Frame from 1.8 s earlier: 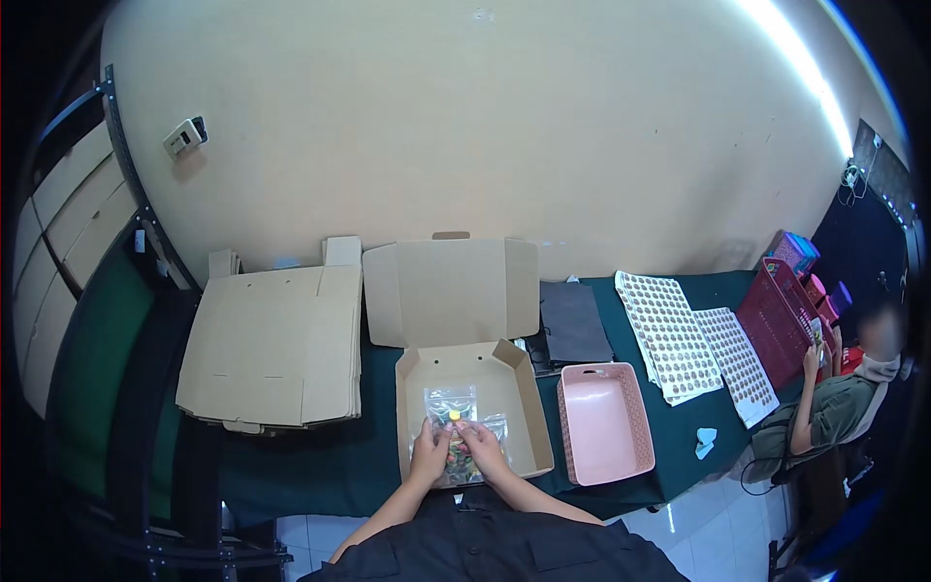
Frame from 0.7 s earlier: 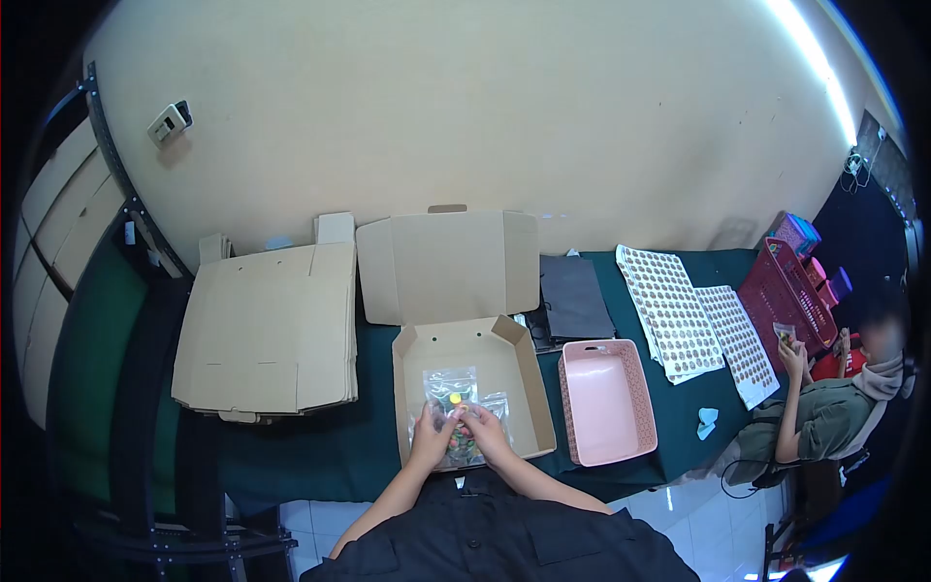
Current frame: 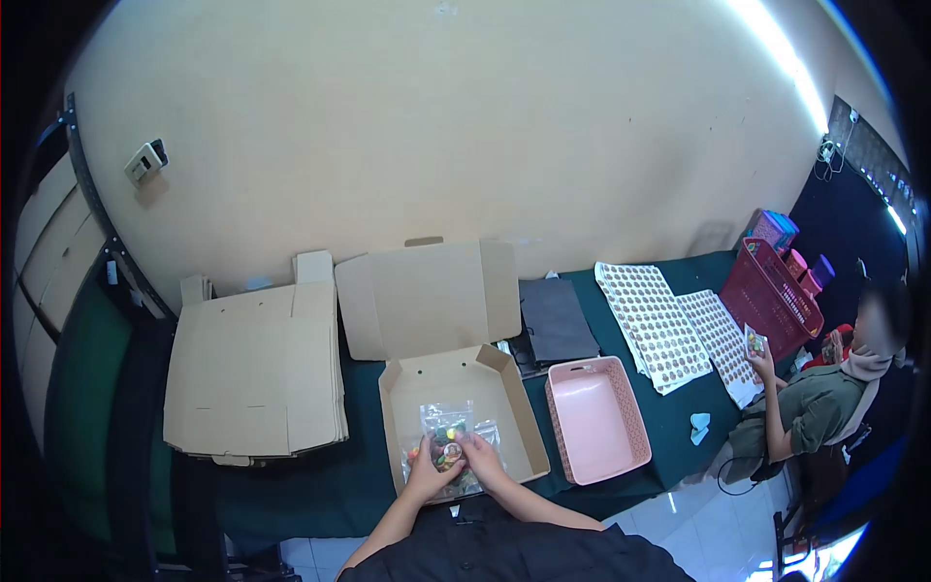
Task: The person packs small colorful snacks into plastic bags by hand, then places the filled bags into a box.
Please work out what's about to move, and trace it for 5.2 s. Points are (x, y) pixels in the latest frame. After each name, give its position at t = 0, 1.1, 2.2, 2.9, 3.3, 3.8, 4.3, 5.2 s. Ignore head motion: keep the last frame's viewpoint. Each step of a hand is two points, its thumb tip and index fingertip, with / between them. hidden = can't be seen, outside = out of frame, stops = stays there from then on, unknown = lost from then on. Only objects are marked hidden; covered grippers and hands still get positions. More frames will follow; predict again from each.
clear zip bag of mostly green and yellow candies: (448, 442) (446, 447) (446, 447) (435, 443) (431, 454) (428, 433) (452, 469) (437, 432)
left hand: (461, 462)/(434, 434) (436, 442)/(436, 434) (414, 435)/(413, 421) (422, 424)/(424, 419) (415, 436)/(418, 431) (440, 440)/(433, 418) (411, 437)/(434, 432) (421, 436)/(426, 431)
right hand: (455, 438)/(450, 439) (455, 442)/(451, 437) (453, 420)/(441, 423) (433, 419)/(425, 421) (449, 431)/(440, 437) (439, 439)/(433, 422) (457, 421)/(452, 427) (451, 428)/(440, 424)

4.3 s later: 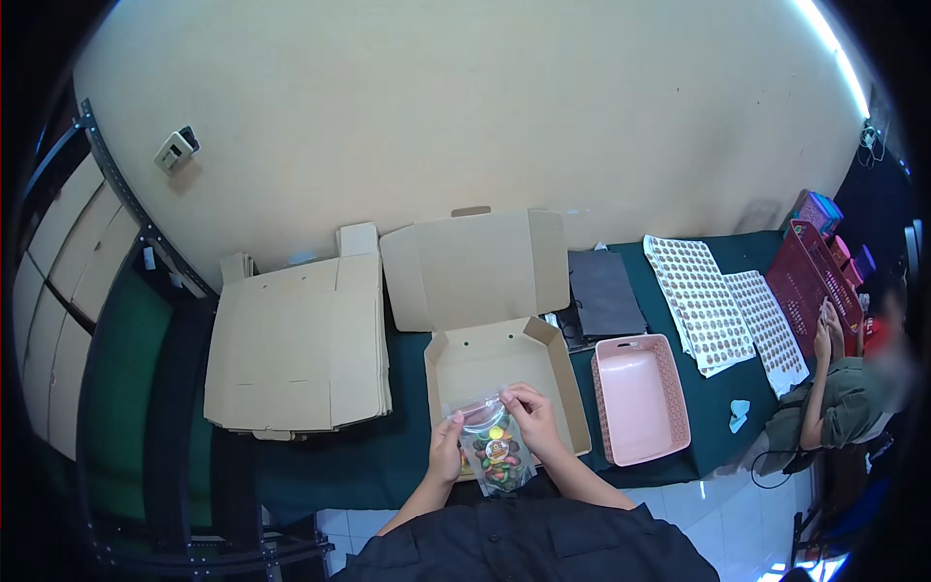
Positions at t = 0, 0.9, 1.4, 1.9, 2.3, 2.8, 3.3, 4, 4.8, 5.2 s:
clear zip bag of mostly green and yellow candies: (496, 447) (483, 409) (484, 412) (489, 414) (506, 427) (500, 448) (478, 410) (496, 426) (498, 442) (507, 416)
left hand: (457, 414)/(480, 408) (466, 412)/(471, 407) (483, 419)/(474, 405) (496, 435)/(473, 407) (509, 449)/(494, 416) (472, 417)/(478, 408) (484, 414)/(480, 394) (466, 411)/(478, 402) (475, 421)/(482, 418) (496, 428)/(498, 415)
right hand: (504, 398)/(499, 404) (497, 405)/(486, 400) (493, 409)/(485, 404) (487, 421)/(488, 409) (518, 391)/(510, 390) (511, 409)/(497, 413) (488, 412)/(483, 397) (520, 398)/(510, 401) (507, 402)/(499, 411) (532, 385)/(519, 395)

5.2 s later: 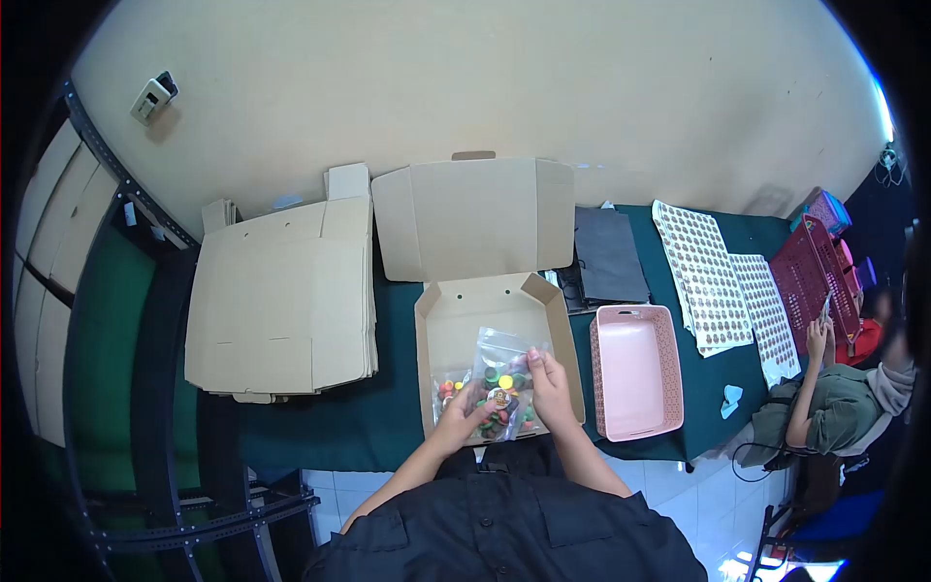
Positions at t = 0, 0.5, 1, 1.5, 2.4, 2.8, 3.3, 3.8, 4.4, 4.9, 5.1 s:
clear zip bag of mostly green and yellow candies: (502, 386) (483, 381) (474, 393) (482, 397) (548, 384) (544, 389) (540, 383) (539, 381) (546, 382) stops
left hand: (489, 398)/(492, 382) (466, 384)/(470, 380) (462, 389)/(470, 388) (460, 385)/(479, 391) (467, 415)/(459, 395) (470, 417)/(459, 392) (467, 418)/(460, 393) (470, 420)/(461, 394) (477, 426)/(462, 397) (470, 416)/(464, 397) (469, 418)/(460, 396)
right hand: (532, 353)/(517, 362) (495, 382)/(491, 371) (492, 391)/(486, 407) (507, 388)/(503, 405) (561, 393)/(564, 378) (555, 405)/(565, 380) (530, 407)/(541, 402) (539, 396)/(546, 394) (495, 386)/(513, 377) (499, 384)/(518, 385) (479, 396)/(488, 398)

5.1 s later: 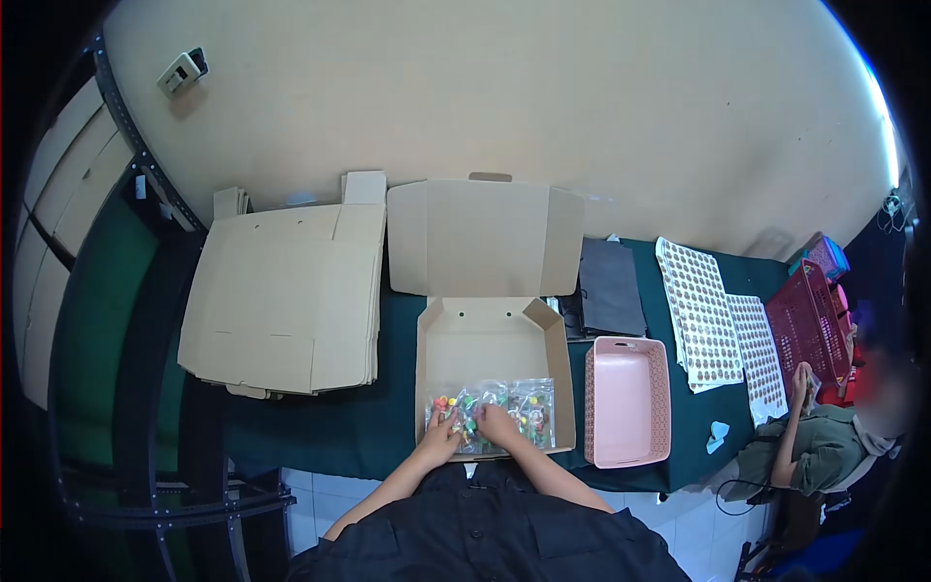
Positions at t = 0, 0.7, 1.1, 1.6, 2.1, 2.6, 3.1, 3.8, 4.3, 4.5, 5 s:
clear zip bag of pink, green and yellow candies: (809, 381) (809, 381) (809, 381) (625, 387) (654, 368) (605, 380) (591, 372) (587, 384) (582, 396) (569, 403) (567, 408)
left hand: (460, 434)/(454, 411) (462, 442)/(466, 404) (484, 420)/(485, 392) (495, 433)/(501, 413) (482, 409)/(485, 395) (503, 396)/(506, 381) (501, 394)/(502, 382) (519, 417)/(511, 390) (515, 419)/(507, 389) (511, 421)/(502, 387) (489, 395)/(491, 378)
right hand: (472, 413)/(481, 416) (483, 397)/(484, 377) (509, 387)/(516, 365) (623, 388)/(634, 374) (645, 375)/(644, 367) (511, 396)/(506, 383) (515, 391)/(505, 382) (522, 393)/(512, 385) (513, 399)/(512, 386) (510, 400)/(509, 384) (512, 396)/(503, 385)

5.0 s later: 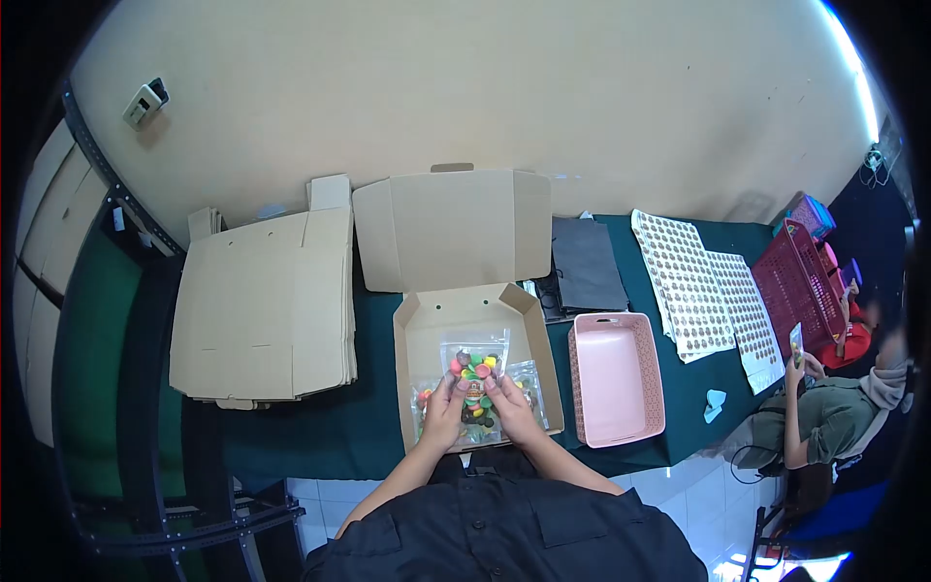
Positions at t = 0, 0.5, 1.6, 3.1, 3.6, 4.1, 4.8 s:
clear zip bag of pink, green and yellow candies: (476, 381) (478, 381) (479, 388) (460, 382) (471, 402) (452, 409) (449, 372)
left hand: (463, 383)/(466, 366) (485, 408)/(478, 377) (483, 414)/(474, 380) (476, 410)/(466, 377) (461, 396)/(464, 392) (431, 384)/(442, 384) (447, 368)/(448, 366)
right hand: (486, 382)/(478, 372) (489, 379)/(482, 370) (492, 381)/(482, 379) (474, 399)/(478, 373) (479, 388)/(475, 383) (482, 384)/(470, 390) (467, 340)/(470, 324)

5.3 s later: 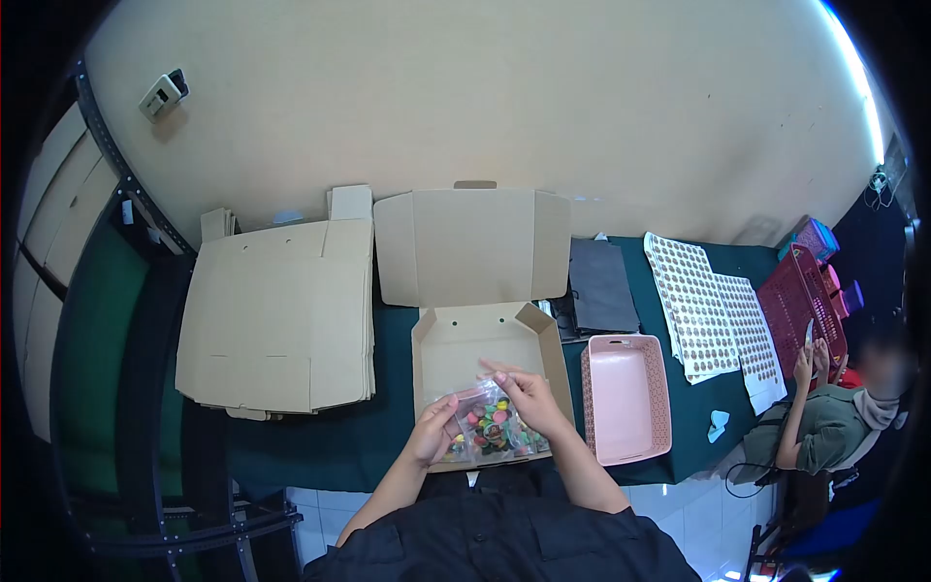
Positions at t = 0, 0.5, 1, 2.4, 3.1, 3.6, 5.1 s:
clear zip bag of pink, green and yellow candies: (487, 422) (472, 400) (482, 400) (500, 398) (492, 418) (486, 423) (466, 411)
left hand: (456, 398)/(477, 393) (470, 404)/(472, 392) (476, 406)/(480, 395) (467, 402)/(462, 383) (483, 414)/(482, 405) (470, 408)/(475, 402) (464, 410)/(460, 393)
right hand: (495, 379)/(481, 385) (479, 408)/(475, 394) (495, 403)/(484, 397) (516, 393)/(504, 378) (492, 400)/(496, 382) (508, 393)/(497, 396) (479, 411)/(471, 402)

